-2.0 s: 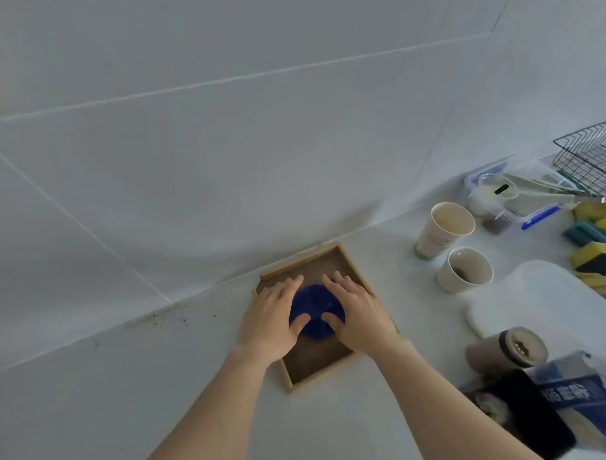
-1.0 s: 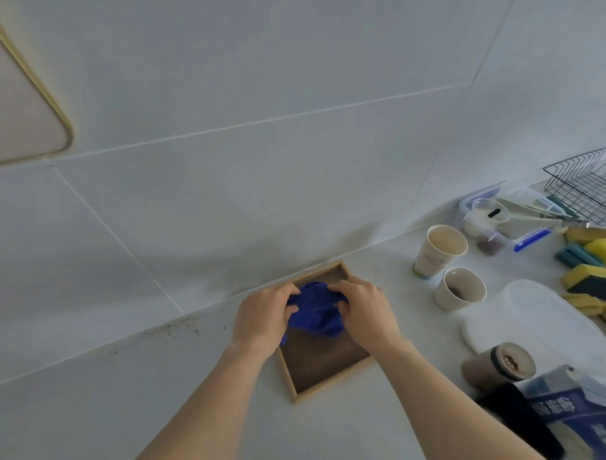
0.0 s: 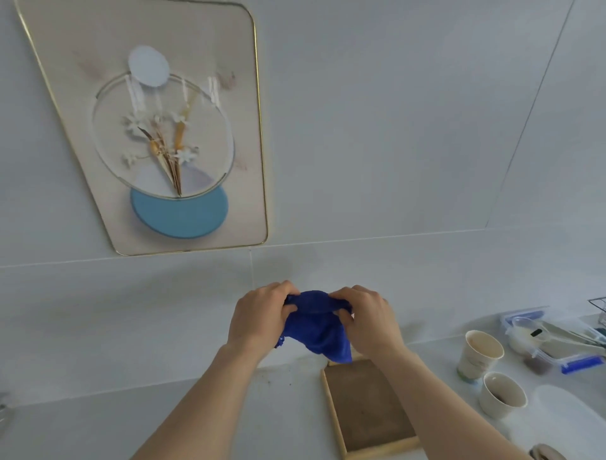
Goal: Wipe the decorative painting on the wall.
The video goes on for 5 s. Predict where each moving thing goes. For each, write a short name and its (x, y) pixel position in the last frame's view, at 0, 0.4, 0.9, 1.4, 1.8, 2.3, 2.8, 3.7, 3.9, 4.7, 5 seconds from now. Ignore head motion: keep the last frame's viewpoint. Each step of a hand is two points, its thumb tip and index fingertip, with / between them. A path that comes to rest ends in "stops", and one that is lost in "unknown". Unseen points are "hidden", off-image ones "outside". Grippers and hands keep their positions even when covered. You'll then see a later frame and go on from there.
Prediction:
blue cloth: (316, 322) (267, 292) (235, 244) (219, 136) (235, 121) (239, 136) (249, 177) (234, 56) (228, 42) (238, 105) (248, 150)
left hand: (287, 301)/(296, 297) (237, 261)/(246, 255) (205, 212)/(214, 206) (183, 141)/(176, 120) (200, 139)/(187, 100) stops
right hand: (346, 309)/(328, 298) (303, 273)/(282, 266) (273, 220)/(254, 208) (250, 96)/(248, 81) (227, 122)/(233, 104) (232, 147)/(241, 121) (258, 197)/(244, 166) (257, 62)/(251, 17) (232, 52)/(223, 7) (233, 118)/(223, 84) (256, 164)/(235, 139)

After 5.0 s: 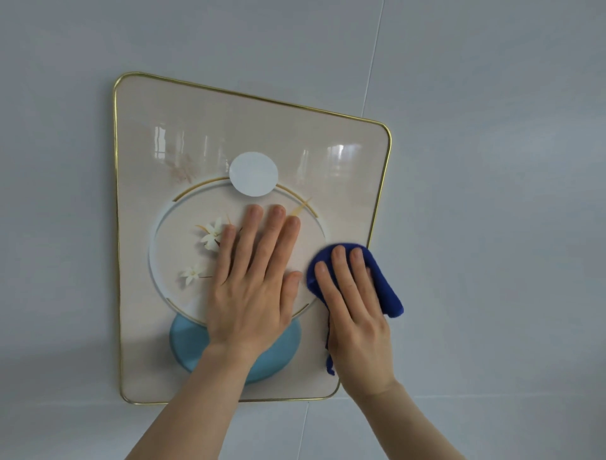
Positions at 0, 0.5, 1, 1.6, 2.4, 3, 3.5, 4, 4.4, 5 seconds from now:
blue cloth: (352, 285) (351, 380) (390, 419) (224, 170) (209, 149) (212, 192) (215, 252) (216, 341) (212, 414) outside
left hand: (290, 262)/(284, 214) (292, 265)/(285, 216) (270, 269)/(271, 213) (154, 232)/(105, 168) (152, 237)/(107, 180) (152, 236)/(108, 180) (152, 237)/(106, 179) (148, 239)/(105, 179) (146, 240)/(107, 180) (107, 249)/(73, 190)
right hand: (350, 297)/(329, 263) (356, 446)/(319, 376) (412, 369)/(390, 332) (248, 127)/(244, 65) (195, 167)/(171, 106) (208, 216)/(172, 159) (202, 261)/(177, 227) (205, 358)/(174, 327) (191, 449)/(172, 435) outside

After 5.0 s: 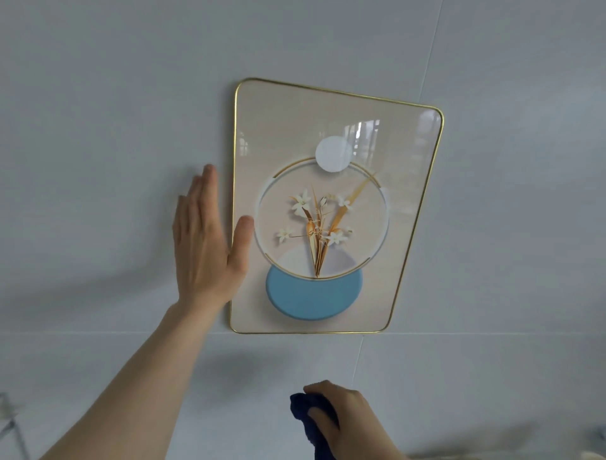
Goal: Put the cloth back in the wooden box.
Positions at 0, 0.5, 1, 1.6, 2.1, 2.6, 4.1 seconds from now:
blue cloth: (311, 419) (344, 450) (343, 454) (320, 414) (309, 418) (365, 442) outside
left hand: (242, 214)/(208, 171) (327, 407)/(329, 373) (308, 404)/(315, 395) (272, 391)/(275, 385) (263, 396)/(265, 391) (325, 419)/(327, 411) outside
right hand: (312, 405)/(299, 396) (338, 419)/(332, 387) outside/(349, 427) (367, 405)/(361, 389) (357, 410)/(350, 399) (412, 442)/(406, 428) outside

